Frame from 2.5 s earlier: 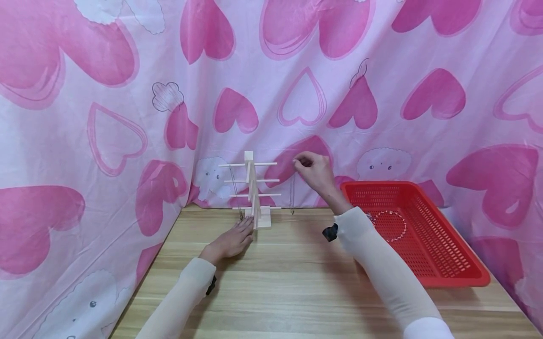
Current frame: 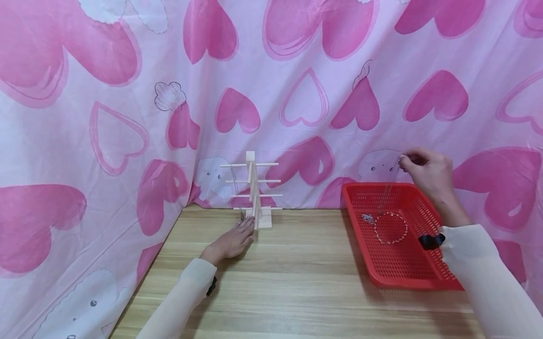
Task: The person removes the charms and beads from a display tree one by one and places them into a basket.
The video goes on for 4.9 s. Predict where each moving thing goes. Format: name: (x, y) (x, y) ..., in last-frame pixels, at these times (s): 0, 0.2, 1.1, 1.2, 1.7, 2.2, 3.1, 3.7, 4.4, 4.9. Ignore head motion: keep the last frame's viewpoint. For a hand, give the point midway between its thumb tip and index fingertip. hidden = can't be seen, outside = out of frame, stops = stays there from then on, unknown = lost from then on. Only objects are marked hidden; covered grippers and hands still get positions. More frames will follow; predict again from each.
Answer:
thin silver chain necklace with small pendant: (390, 186) (391, 191) (396, 208) (396, 209) (394, 216) (389, 221) (388, 224) stops
right hand: (404, 156) (410, 159) (413, 184) (412, 186) (410, 195) (405, 202) (399, 214) (400, 221) (392, 214) (359, 196)

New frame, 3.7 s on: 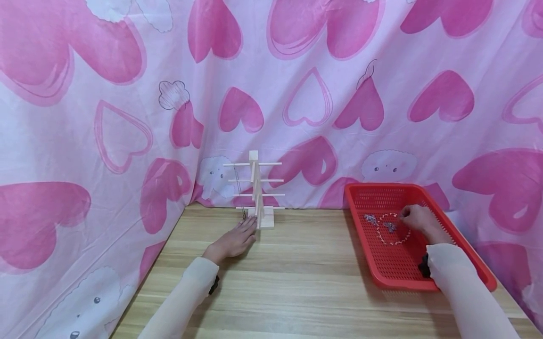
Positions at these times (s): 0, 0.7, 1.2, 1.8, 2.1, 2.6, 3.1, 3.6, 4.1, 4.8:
left hand: (256, 230) (256, 231) (256, 231) (256, 231) (256, 231) (256, 230) (256, 230) (258, 230) (259, 227) (238, 183)
right hand: (403, 222) (395, 215) (363, 196) (311, 201) (289, 210) (271, 227) (269, 228) (267, 232) stops

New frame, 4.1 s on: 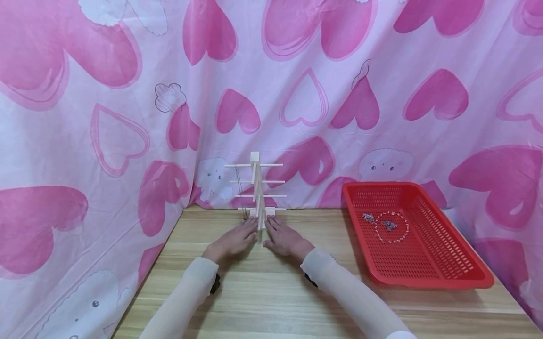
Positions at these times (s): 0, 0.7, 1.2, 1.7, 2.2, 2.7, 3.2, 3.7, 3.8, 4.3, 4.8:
dark chain necklace with curved charm: (241, 193) (241, 193) (241, 194) (239, 193) (233, 192) (221, 193) (225, 198) (223, 203) (225, 204) (232, 206) (250, 208)
left hand: (258, 227) (236, 184) (239, 172) (236, 170) (226, 167) (217, 168) (216, 170) (217, 174) (218, 175) (227, 176) (244, 175)

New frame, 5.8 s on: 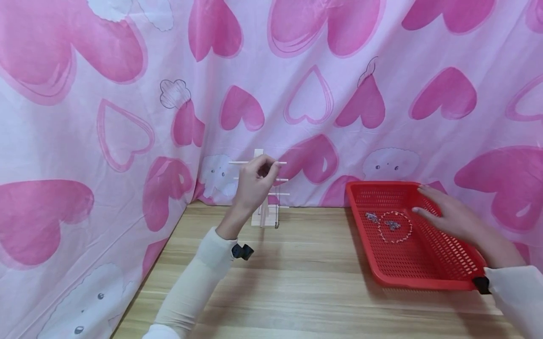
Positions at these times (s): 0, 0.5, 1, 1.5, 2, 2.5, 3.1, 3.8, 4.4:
dark chain necklace with curved charm: (277, 198) (295, 196) (313, 185) (346, 184) (385, 193) (401, 202) (395, 230) (387, 252) (383, 256)
left hand: (281, 166) (297, 159) (324, 146) (360, 145) (397, 153) (421, 166) (421, 198) (413, 228) (402, 246)
right hand: (418, 200) (440, 217) (444, 225) stops

